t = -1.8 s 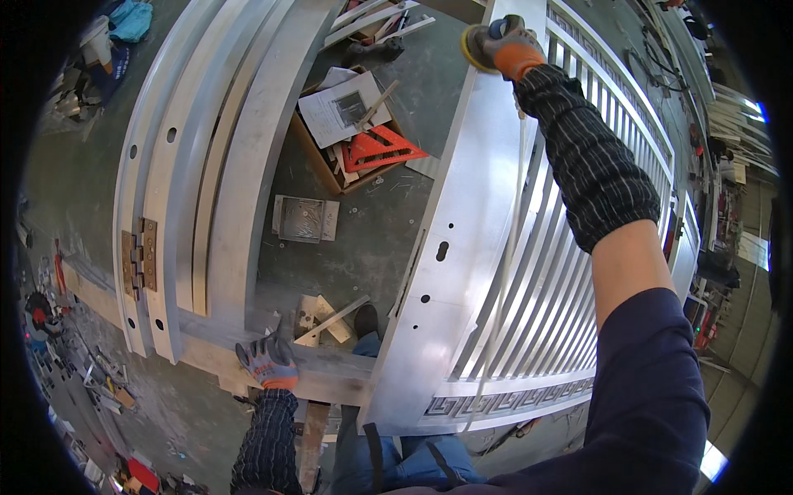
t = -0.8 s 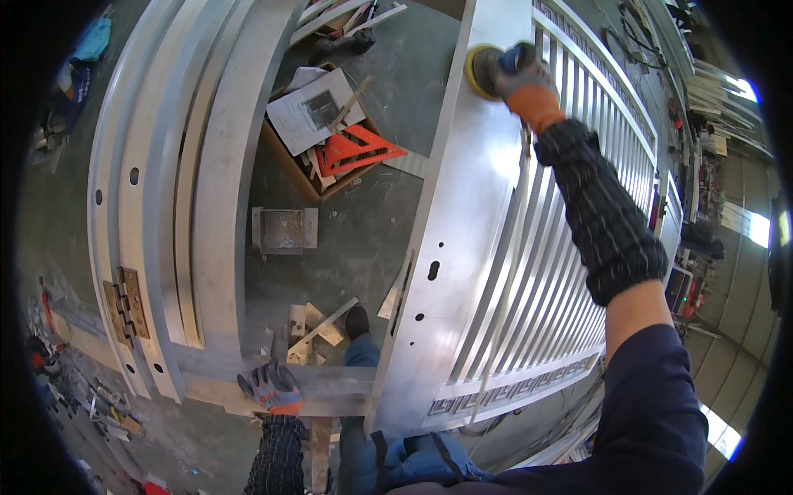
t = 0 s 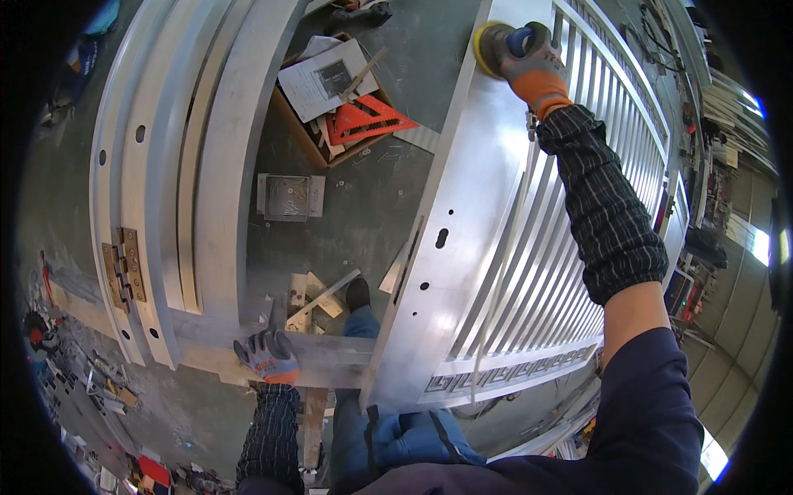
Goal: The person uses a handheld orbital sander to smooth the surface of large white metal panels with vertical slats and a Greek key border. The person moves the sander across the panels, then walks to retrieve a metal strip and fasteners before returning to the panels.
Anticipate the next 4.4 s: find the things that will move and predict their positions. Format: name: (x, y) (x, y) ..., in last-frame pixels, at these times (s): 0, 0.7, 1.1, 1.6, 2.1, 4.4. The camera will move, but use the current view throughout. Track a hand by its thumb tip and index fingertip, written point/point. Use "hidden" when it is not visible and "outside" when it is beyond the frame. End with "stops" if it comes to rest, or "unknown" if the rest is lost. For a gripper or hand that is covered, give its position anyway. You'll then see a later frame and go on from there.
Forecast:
blue orbital sander with yellow pad: (506, 47) (504, 80) (498, 87) (471, 129) (491, 102) (482, 184)
left hand: (278, 338)/(272, 332) (280, 336)/(273, 330) (282, 340)/(273, 329) (277, 341)/(270, 330) (282, 336)/(273, 326) (275, 327)/(263, 318)
right hand: (496, 54)/(529, 34) (495, 92)/(524, 71) (484, 96)/(518, 68) (467, 140)/(501, 100) (481, 118)/(520, 86) (474, 208)/(497, 192)

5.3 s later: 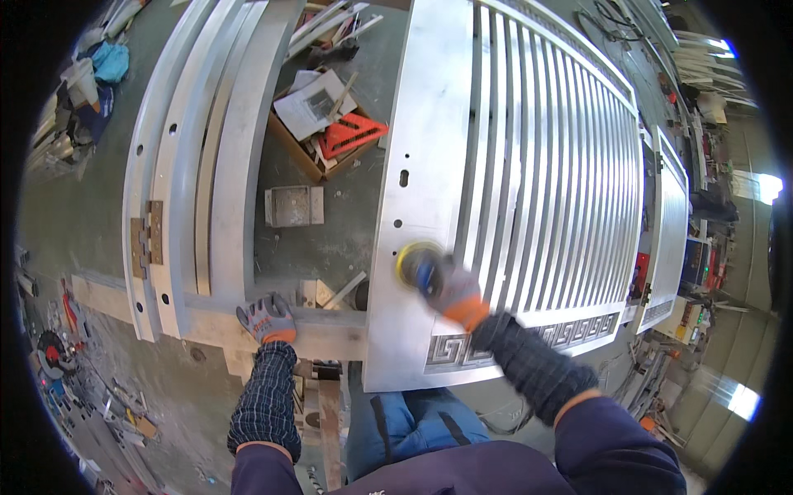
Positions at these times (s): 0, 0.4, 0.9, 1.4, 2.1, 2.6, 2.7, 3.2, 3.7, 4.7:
blue orbital sander with yellow pad: (421, 267) (422, 283) (471, 52) (392, 206) (511, 421) (608, 433) (597, 444) (558, 485) (611, 479) (647, 433)
left hand: (280, 301)/(270, 296) (285, 305)/(274, 295) (293, 314)/(280, 302) (285, 308)/(275, 301) (323, 359)/(324, 355) (546, 451)/(539, 418) (543, 445)/(534, 422) (494, 472)/(491, 457) (595, 455)/(595, 435) (606, 430)/(607, 413)
right hand: (424, 287)/(435, 253) (425, 313)/(432, 276) (462, 52)/(492, 43) (403, 247)/(408, 209) (459, 396)/(472, 358) (603, 420)/(614, 397) (595, 426)/(606, 400) (565, 442)/(546, 417) (600, 451)/(604, 427) (629, 413)/(627, 403)

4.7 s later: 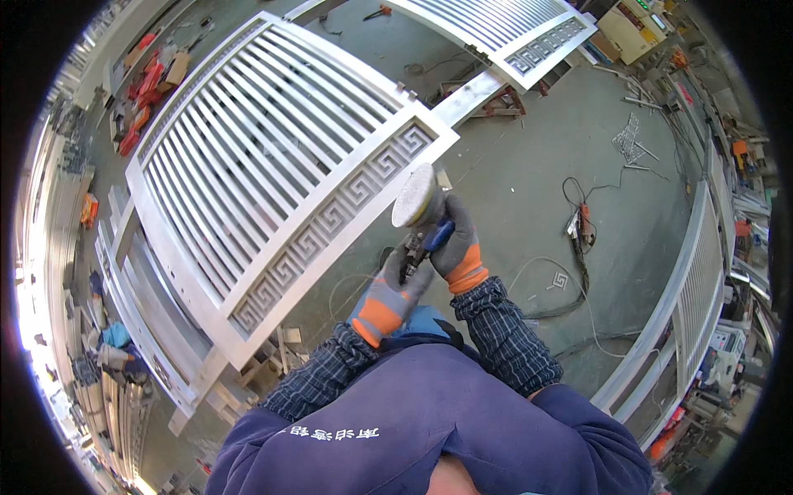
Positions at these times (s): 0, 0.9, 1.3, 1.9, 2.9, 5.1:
blue orbital sander with yellow pad: (424, 212) (314, 82) (343, 86) (315, 130) (308, 134) (308, 134)
left hand: (420, 265)/(406, 242) (309, 121)/(313, 126) (340, 114)/(331, 128) (321, 168)/(311, 159) (386, 165)/(382, 178) (470, 135)/(459, 136)
right hand: (451, 201)/(432, 194) (535, 302)/(531, 310) (587, 250)/(584, 256) (597, 228)/(596, 237) (590, 195)/(586, 204) (574, 130)/(574, 135)

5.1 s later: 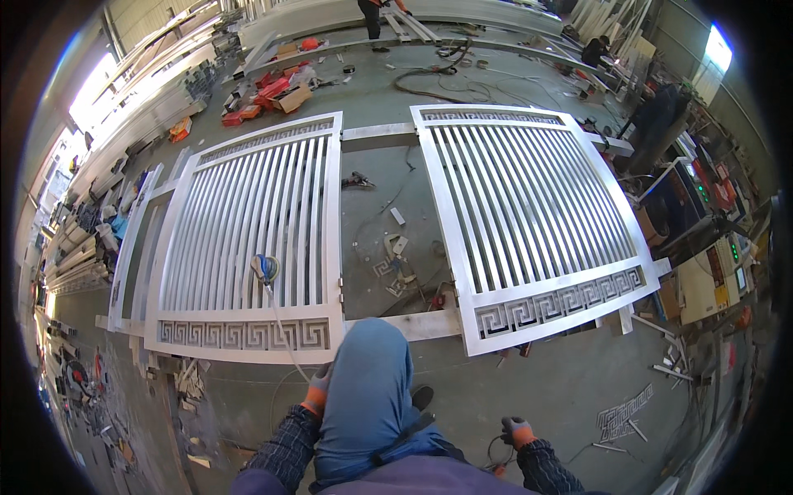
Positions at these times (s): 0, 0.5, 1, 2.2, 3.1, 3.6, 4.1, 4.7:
left hand: (334, 372)/(332, 365) (306, 332)/(309, 329) (322, 266)/(325, 270) (337, 213)/(323, 206) (339, 213)/(324, 213) (336, 192)/(325, 204) (336, 165)/(327, 173) (320, 161)/(317, 168)
right hand: (503, 419)/(502, 421) (492, 414)/(488, 418) (482, 434)/(482, 434) (453, 334)/(457, 342) (452, 198)/(454, 206) (468, 188)/(467, 194) (455, 157)/(455, 162) (436, 151)/(444, 158)

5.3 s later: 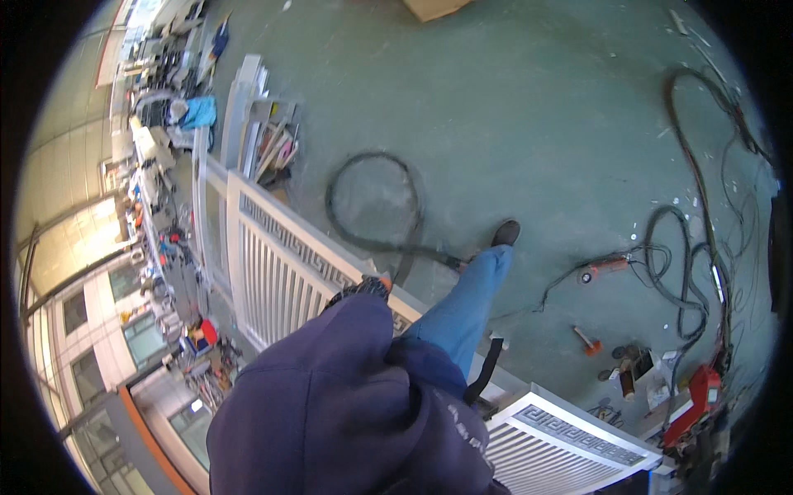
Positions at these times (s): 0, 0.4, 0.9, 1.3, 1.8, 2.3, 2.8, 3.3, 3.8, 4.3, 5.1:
metal latch bolt with rods: hidden hidden hidden hidden hidden hidden hidden (325, 96) (238, 114) (230, 71) outside
left hand: (384, 279)/(376, 276) (403, 289)/(390, 282) (391, 271)/(382, 276) (365, 246)/(370, 255) (310, 175)/(319, 178) (285, 127)/(290, 132) (289, 119)/(294, 130) (279, 95)/(283, 102) (218, 122)/(228, 121) (225, 79)/(234, 85) outside
right hand: (510, 454)/(510, 452) (566, 450)/(563, 447) (649, 251)/(646, 255) (543, 127)/(549, 133) (382, 16)/(392, 15) (303, 107)/(309, 99) (318, 121)/(317, 119) (326, 81)/(329, 79) (238, 77)/(241, 81) (256, 91)/(262, 99) (376, 175)/(378, 171)

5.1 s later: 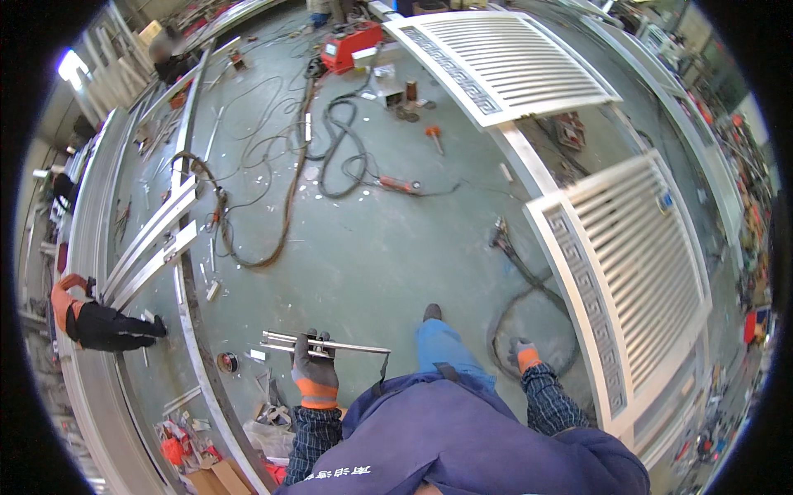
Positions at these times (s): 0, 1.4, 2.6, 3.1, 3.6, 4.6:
metal latch bolt with rods: (316, 345) (255, 86) (374, 19) (382, 31) (387, 39) (384, 39)
left hand: (282, 349)/(288, 344) (246, 83)/(250, 85) (375, 16)/(374, 18) (383, 28)/(383, 33) (381, 38)/(380, 43) (375, 37)/(378, 41)
right hand: (492, 344)/(489, 347) (382, 125)/(386, 132) (400, 40)/(412, 40) (405, 56)/(415, 54) (407, 68)/(412, 69) (398, 39)/(409, 38)

